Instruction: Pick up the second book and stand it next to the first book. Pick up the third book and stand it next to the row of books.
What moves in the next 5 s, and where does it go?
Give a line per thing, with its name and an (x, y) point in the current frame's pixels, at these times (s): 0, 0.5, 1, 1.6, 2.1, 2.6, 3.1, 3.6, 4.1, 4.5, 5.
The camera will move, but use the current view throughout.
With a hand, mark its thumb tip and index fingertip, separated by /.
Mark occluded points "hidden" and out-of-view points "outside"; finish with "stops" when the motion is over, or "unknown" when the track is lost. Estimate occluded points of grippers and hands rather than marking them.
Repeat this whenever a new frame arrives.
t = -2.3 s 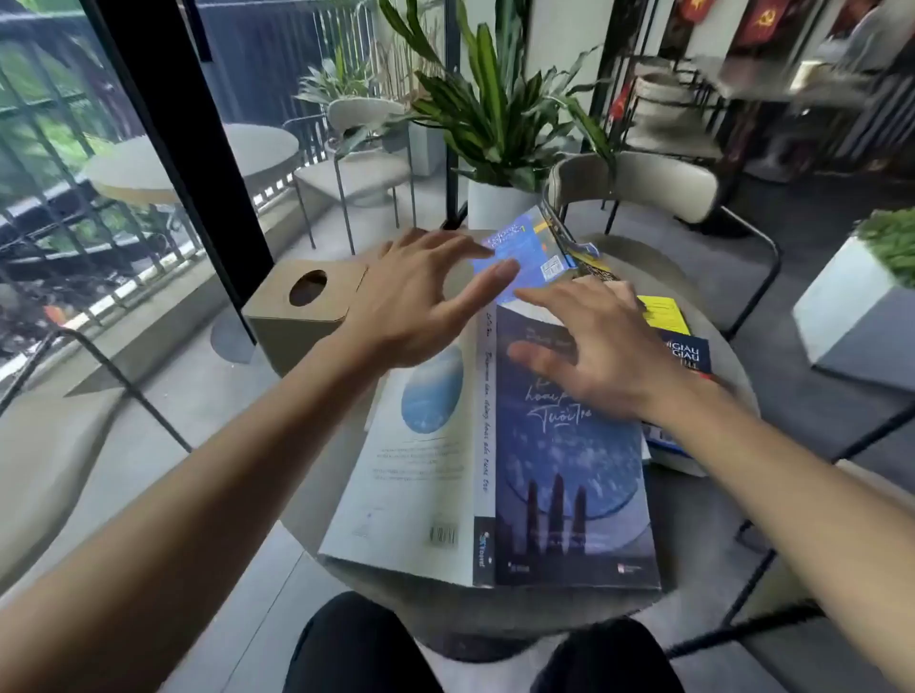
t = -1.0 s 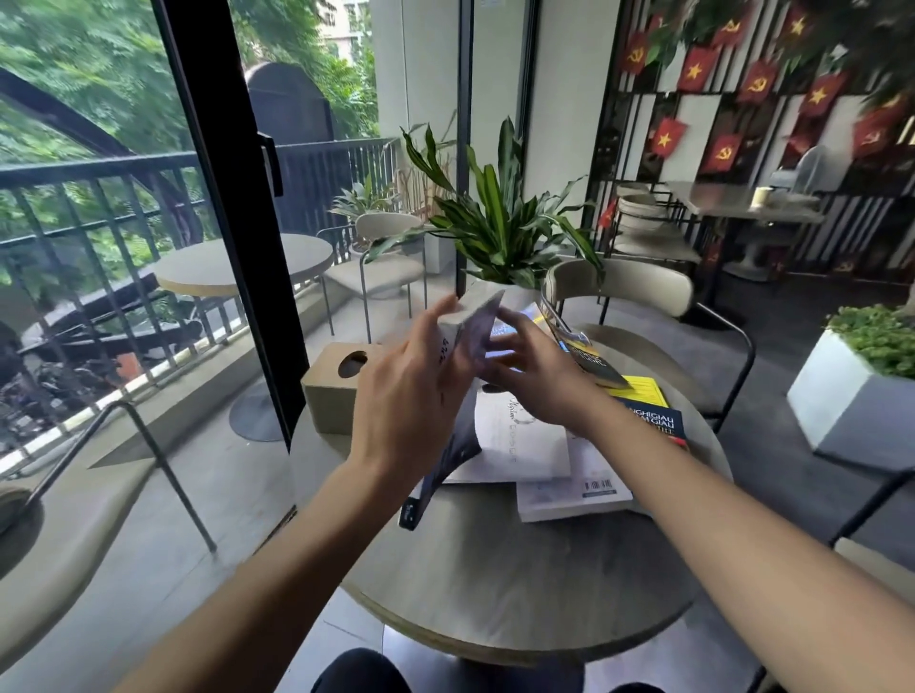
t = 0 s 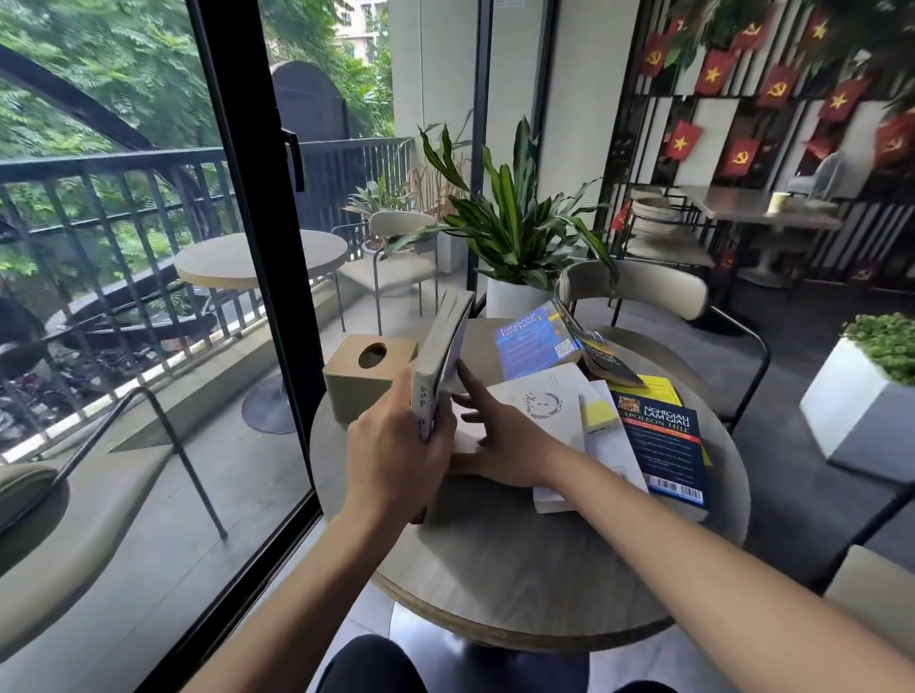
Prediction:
thin white book with circular drawing: (532, 412) (532, 412) (493, 428) (504, 422) (497, 407) (459, 394) (455, 373) stops
white book with yellow band: (599, 410) (599, 410) (599, 410) (599, 410) (599, 410) (599, 410) (599, 410) (599, 410) (527, 415) (524, 419) (513, 394)
left hand: (443, 398)/(426, 385) (443, 392)/(431, 379) (443, 388)/(432, 378) (432, 375)/(420, 394) (429, 362)/(422, 362) (496, 407)/(451, 355) (460, 420)/(435, 371) stops
right hand: (435, 465)/(462, 354) (440, 464)/(458, 345) (495, 425)/(553, 363) (517, 414)/(556, 403) (526, 337)/(529, 327) (474, 312)/(478, 295) (423, 376)/(438, 307) (515, 351)/(547, 319) (545, 420)/(606, 388) (539, 424)/(588, 406) (546, 370)/(566, 347)

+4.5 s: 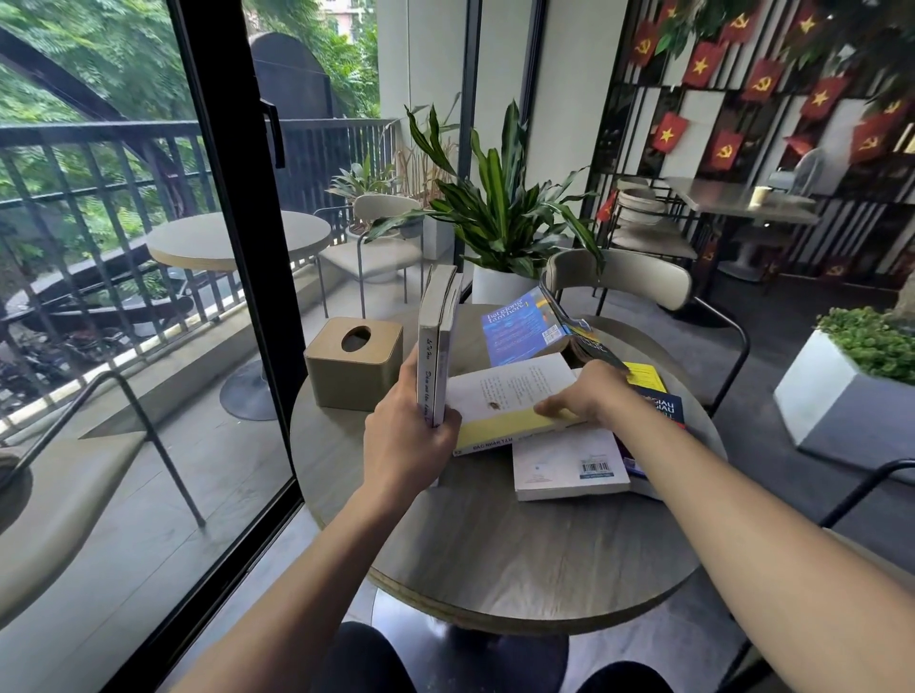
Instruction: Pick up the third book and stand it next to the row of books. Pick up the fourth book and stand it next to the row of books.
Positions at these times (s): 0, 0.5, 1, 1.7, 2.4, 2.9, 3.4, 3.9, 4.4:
white book with yellow band: (512, 404) (503, 378) (474, 370) (462, 353) (467, 350) (475, 371) (478, 372) (475, 367) (468, 361)
white book with pale blue circle and barcode: (566, 454) (566, 454) (566, 454) (566, 454) (566, 454) (566, 454) (571, 436) (554, 373) (501, 348)
left hand: (445, 403)/(422, 352) (445, 406)/(424, 356) (490, 407)/(434, 347) (481, 419)/(450, 356) (476, 417)/(438, 361) (474, 416)/(439, 356) (477, 415)/(439, 358) (484, 421)/(440, 355) (480, 423)/(446, 353)
right hand: (526, 409)/(575, 392) (535, 355)/(555, 332) (481, 282)/(483, 272) (421, 372)/(445, 276) (445, 354)/(472, 273) (530, 376)/(573, 335) (531, 423)/(595, 405) (560, 329)/(572, 352) (497, 342)/(515, 323)

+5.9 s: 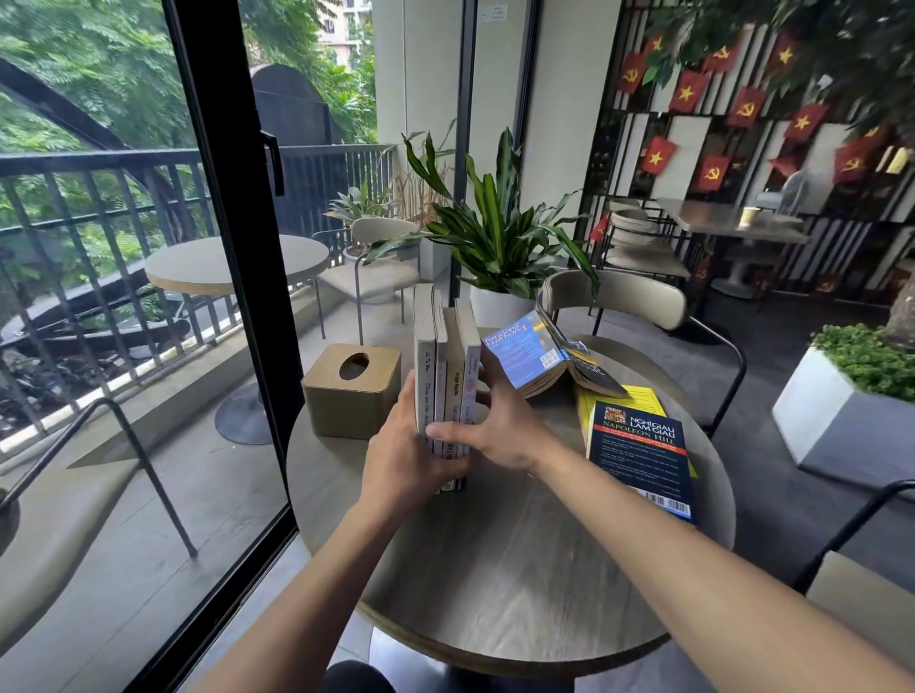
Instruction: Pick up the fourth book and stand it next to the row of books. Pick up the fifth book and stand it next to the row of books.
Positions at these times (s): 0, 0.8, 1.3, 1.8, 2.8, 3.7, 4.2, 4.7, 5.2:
blue and pale green book with moon cover: (426, 377) (427, 378) (429, 376) (434, 368) (441, 368) (444, 370) stops
thin white book with circular drawing: (440, 380) (441, 381) (441, 379) (448, 371) (453, 371) (456, 373) stops
white book with yellow band: (455, 386) (453, 387) (455, 385) (461, 377) (465, 376) (470, 379) stops
white book with pale blue circle and barcode: (470, 380) (470, 383) (473, 376) (478, 366) (482, 368) (487, 372) stops
bright blue paperback: (540, 354) (540, 354) (530, 350) (526, 353) (531, 342) (504, 368) (507, 361) (511, 363) (511, 369)
left hand: (475, 457)/(437, 376) (480, 449)/(447, 381) (479, 444)/(446, 385) (482, 435)/(450, 375) (487, 438)/(448, 373) (505, 454)/(457, 370) (498, 434)/(449, 367) (502, 434)/(455, 371) (503, 431)/(454, 373)
right hand: (426, 430)/(459, 350) (499, 394)/(495, 339) (530, 369)/(566, 329) (529, 377)/(556, 366) (523, 384)/(532, 363) (490, 422)/(478, 368) (485, 422)/(481, 358) (507, 421)/(512, 348) (579, 424)/(636, 386)

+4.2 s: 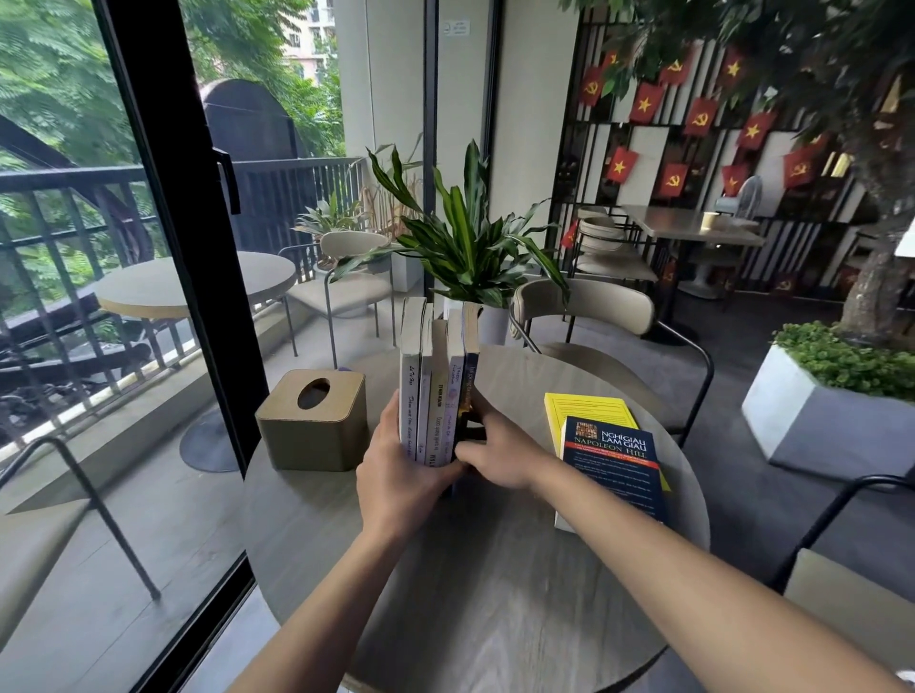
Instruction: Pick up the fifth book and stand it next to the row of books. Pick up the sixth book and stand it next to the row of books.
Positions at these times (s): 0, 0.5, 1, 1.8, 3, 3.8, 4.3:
dark navy Napoleon Hill book: (613, 467) (613, 467) (607, 488) (600, 473) (483, 404) (484, 392) (485, 391)
left hand: (466, 461)/(412, 391) (470, 460)/(419, 395) (471, 457)/(418, 397) (472, 458)/(415, 398) (476, 457)/(417, 392) (491, 444)/(406, 389) (489, 425)/(411, 408)
right hand: (451, 449)/(446, 380) (474, 446)/(477, 368) (550, 443)/(606, 400) (573, 436)/(622, 442) (480, 385)/(485, 356) (454, 397)/(482, 343) (470, 392)/(489, 343)

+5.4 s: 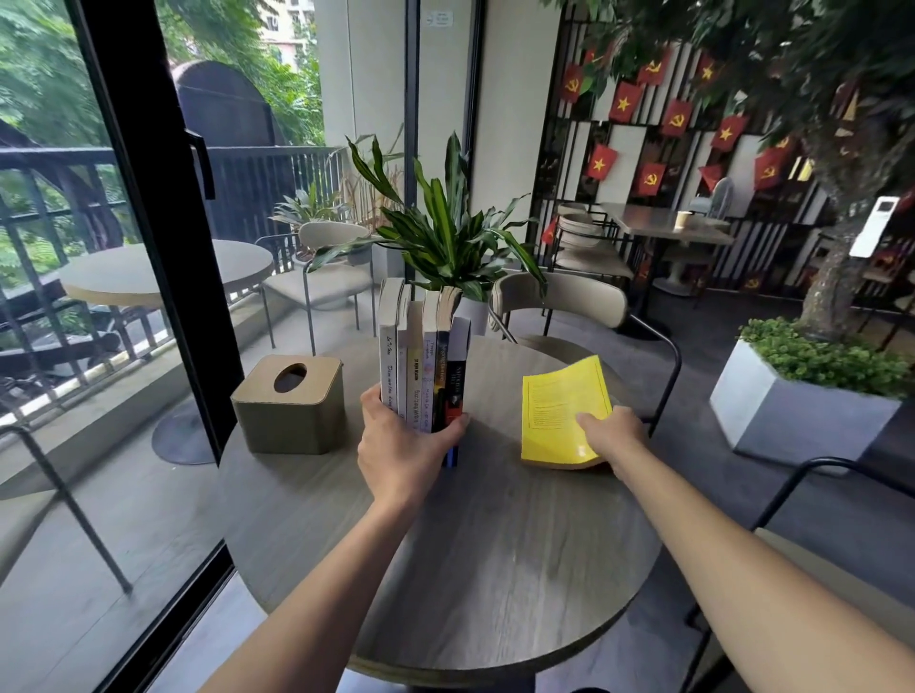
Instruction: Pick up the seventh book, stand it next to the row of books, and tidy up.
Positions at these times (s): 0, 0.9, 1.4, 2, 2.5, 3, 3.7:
yellow book: (565, 414) (472, 371) stops
tan tissue box: (289, 403) (289, 403) (289, 403) (316, 403) (330, 404) stops
left hand: (466, 411)/(391, 390) (438, 454)/(395, 379) (442, 449)/(394, 383) (424, 454)/(397, 360) (420, 445)/(402, 388) (420, 445)/(396, 380) (425, 448)/(397, 374)
right hand: (574, 412)/(595, 425) (457, 416)/(453, 402) (447, 440)/(461, 407) stops

